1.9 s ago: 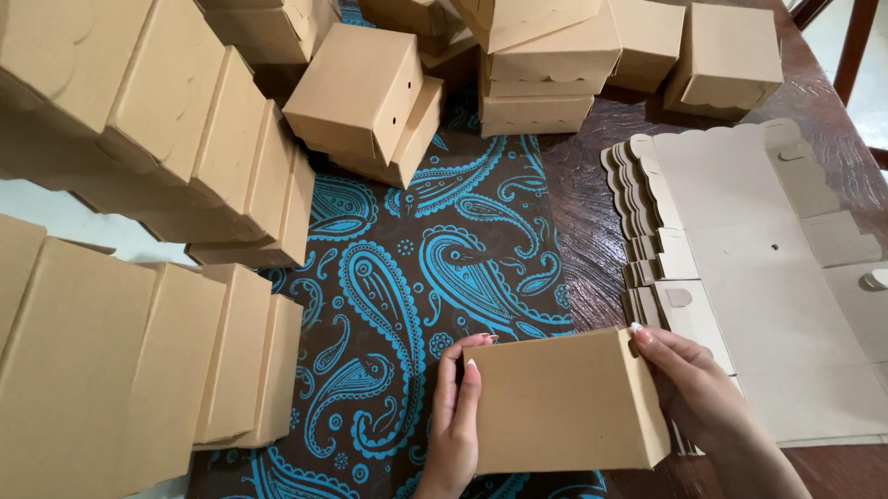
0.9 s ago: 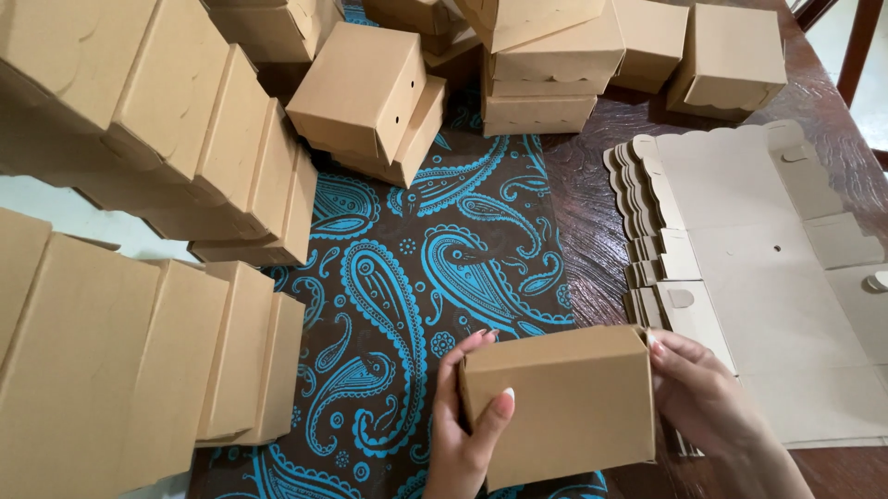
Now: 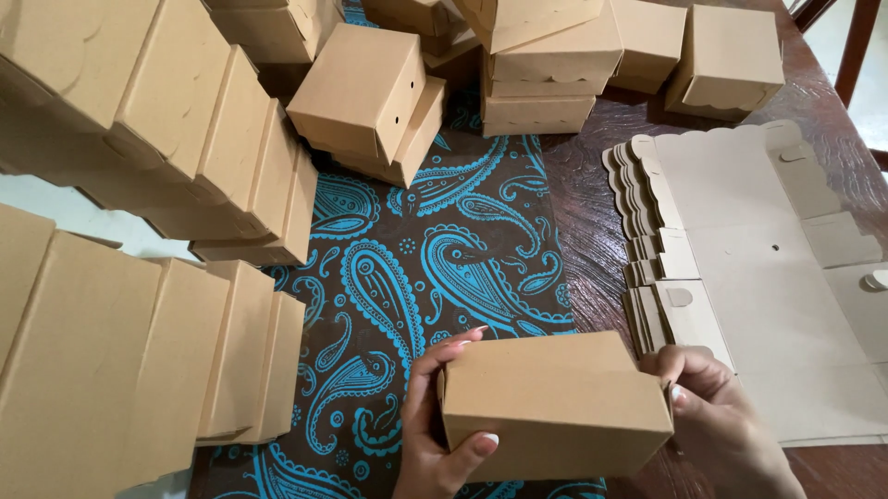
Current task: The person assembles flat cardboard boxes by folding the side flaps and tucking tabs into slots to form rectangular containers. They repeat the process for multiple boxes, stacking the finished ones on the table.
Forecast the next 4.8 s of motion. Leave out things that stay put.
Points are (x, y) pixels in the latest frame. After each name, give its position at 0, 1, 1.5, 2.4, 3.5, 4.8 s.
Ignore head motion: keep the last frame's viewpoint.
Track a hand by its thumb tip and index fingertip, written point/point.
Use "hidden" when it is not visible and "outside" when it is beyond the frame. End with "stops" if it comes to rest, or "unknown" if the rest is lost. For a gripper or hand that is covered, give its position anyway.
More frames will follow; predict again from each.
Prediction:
brown cardboard box: (555, 405) (535, 404) (738, 79) (760, 24) stops
scalloped cardboard box blank: (771, 284) (771, 284) (771, 284) (771, 284) (777, 285) (832, 310)
left hand: (486, 438)/(462, 348) (462, 389)/(459, 321) (439, 370)/(442, 319) (609, 437)/(613, 381) (687, 477)/(731, 425) (638, 356)/(677, 325)
right hand: (674, 396)/(664, 388) (622, 388)/(589, 333) (821, 112)/(795, 122) (676, 388)/(702, 300) (765, 417)/(727, 371) (764, 386)/(752, 308)

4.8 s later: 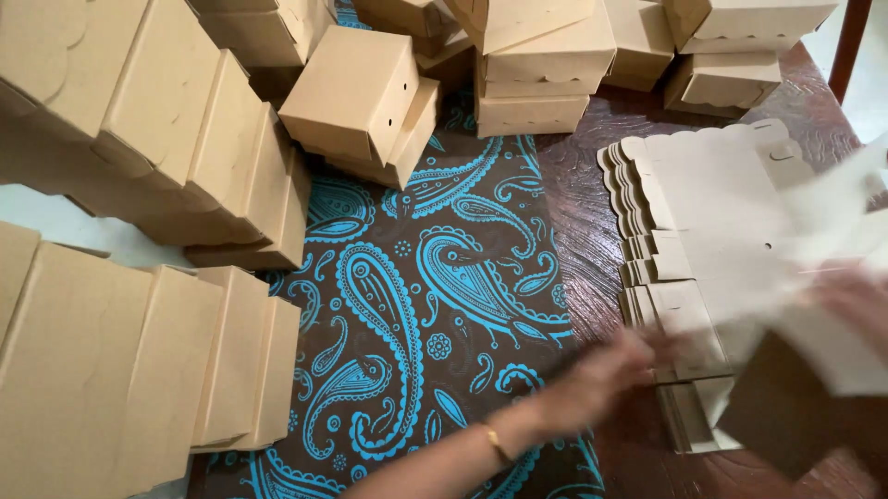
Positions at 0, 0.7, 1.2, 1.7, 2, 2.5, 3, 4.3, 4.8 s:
scalloped cardboard box blank: (821, 305) (516, 287) (521, 286) (515, 286) (513, 285) (516, 300) (515, 302) (521, 313) (518, 313)
left hand: (631, 354)/(670, 322) (438, 354)/(421, 311) (463, 466)/(450, 372) (477, 415)/(482, 372) (516, 421)/(494, 352) (520, 423)/(511, 381) (508, 392)/(452, 316) (488, 365)/(478, 376) (509, 379)/(477, 311)
right hand: (757, 381)/(744, 304) (587, 446)/(519, 391) (667, 394)/(627, 386) (604, 422)/(642, 347) (559, 430)/(555, 363) (574, 416)/(568, 399) (551, 393)/(569, 306) (581, 353)/(562, 332) (550, 380)/(560, 305)

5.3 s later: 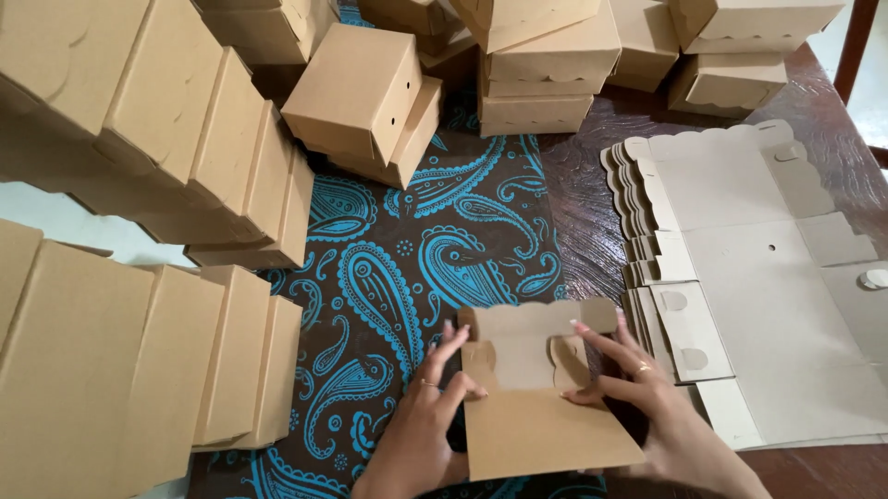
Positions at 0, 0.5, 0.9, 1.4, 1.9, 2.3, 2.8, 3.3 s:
scalloped cardboard box blank: (541, 392) (541, 361) (524, 299) (520, 317) (523, 317) (538, 307) (536, 304) (550, 291)
left hand: (466, 420)/(475, 399) (467, 379)/(484, 354) (500, 329)/(451, 290) (525, 394)/(486, 291) (460, 347)/(494, 330) (514, 227)/(457, 130) (551, 201)/(519, 170) (538, 174)/(535, 169)
right hand: (581, 467)/(563, 398) (606, 427)/(565, 348) (557, 331)/(591, 320) (544, 391)/(544, 295) (610, 358)/(561, 325) (561, 239)/(615, 167) (567, 222)/(597, 152) (593, 214)/(588, 183)

